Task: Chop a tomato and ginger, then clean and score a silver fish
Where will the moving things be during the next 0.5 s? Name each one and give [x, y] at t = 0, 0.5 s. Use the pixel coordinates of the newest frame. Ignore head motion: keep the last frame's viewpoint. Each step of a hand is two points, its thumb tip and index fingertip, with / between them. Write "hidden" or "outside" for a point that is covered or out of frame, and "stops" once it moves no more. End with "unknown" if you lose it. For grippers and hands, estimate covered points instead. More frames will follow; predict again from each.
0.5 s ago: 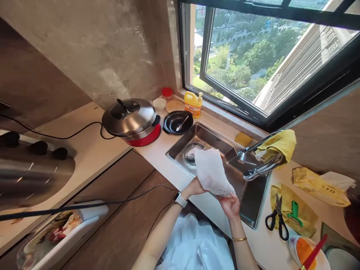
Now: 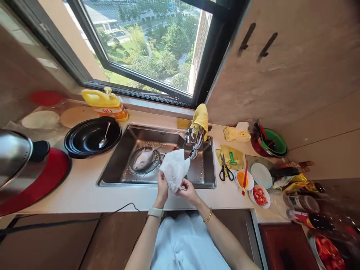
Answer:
white plastic bag: [175, 168] [180, 174]
left hand: [167, 171]/[168, 170] [170, 172]/[176, 171]
right hand: [176, 192]/[180, 189] [200, 172]/[197, 171]

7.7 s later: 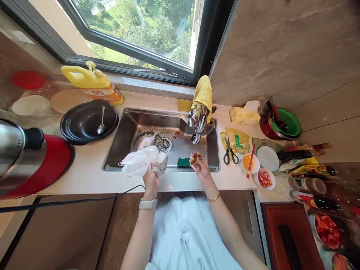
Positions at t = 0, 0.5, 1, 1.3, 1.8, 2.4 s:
white plastic bag: [144, 160] [151, 161] [173, 160] [178, 162] [182, 161] [205, 157]
knobbly light-brown ginger piece: [195, 158] [214, 162] [226, 174] stops
left hand: [150, 161]/[150, 158] [157, 163]/[155, 159] [175, 161]/[176, 157] [177, 163]/[180, 160] [155, 158]/[162, 152] [185, 150]/[192, 149]
right hand: [198, 158]/[197, 157] [210, 162]/[210, 161] [216, 167]/[215, 164] [197, 157]/[186, 159] [202, 148]/[197, 149] [215, 143]/[212, 139]

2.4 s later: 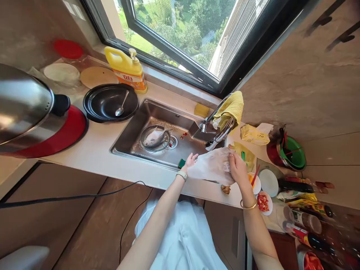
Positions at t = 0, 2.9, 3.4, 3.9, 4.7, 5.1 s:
white plastic bag: [213, 166] [206, 162] [202, 175] [206, 175] [203, 175] [201, 172]
left hand: [193, 153]/[199, 154] [188, 156]/[191, 155] [198, 173]/[203, 172] [202, 173]/[202, 175] [199, 173]/[204, 164] [205, 175]/[203, 169]
right hand: [231, 156]/[226, 150] [215, 169]/[212, 168] unknown

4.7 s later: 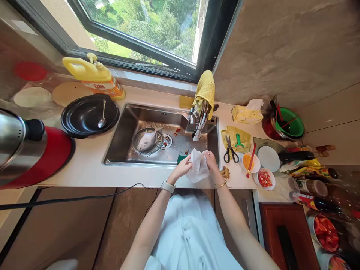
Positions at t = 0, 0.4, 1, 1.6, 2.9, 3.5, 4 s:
white plastic bag: [197, 166] [195, 164] [201, 153] [195, 155] [210, 162] [207, 162] [199, 164]
dark-brown ginger piece: hidden hidden [196, 157] [189, 152] [187, 145] [186, 146] [176, 145]
left hand: [192, 165]/[196, 155] [199, 166]/[197, 160] [198, 163]/[197, 160] [188, 154]/[187, 152] [182, 150]/[183, 148] [190, 150]/[187, 146] [201, 169]/[201, 157]
right hand: [205, 152]/[204, 154] [198, 153]/[199, 152] [208, 153]/[208, 151] [205, 154]/[205, 149] [218, 164]/[219, 162] [215, 165]/[217, 161] [201, 158]/[199, 158]

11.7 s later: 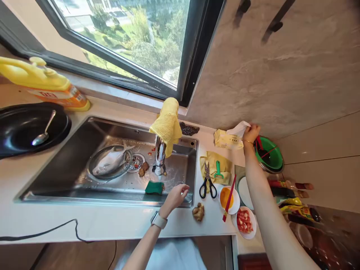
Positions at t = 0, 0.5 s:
white paper tissue: [223, 135] [212, 137]
left hand: [187, 191]/[190, 190] [204, 219]/[199, 204]

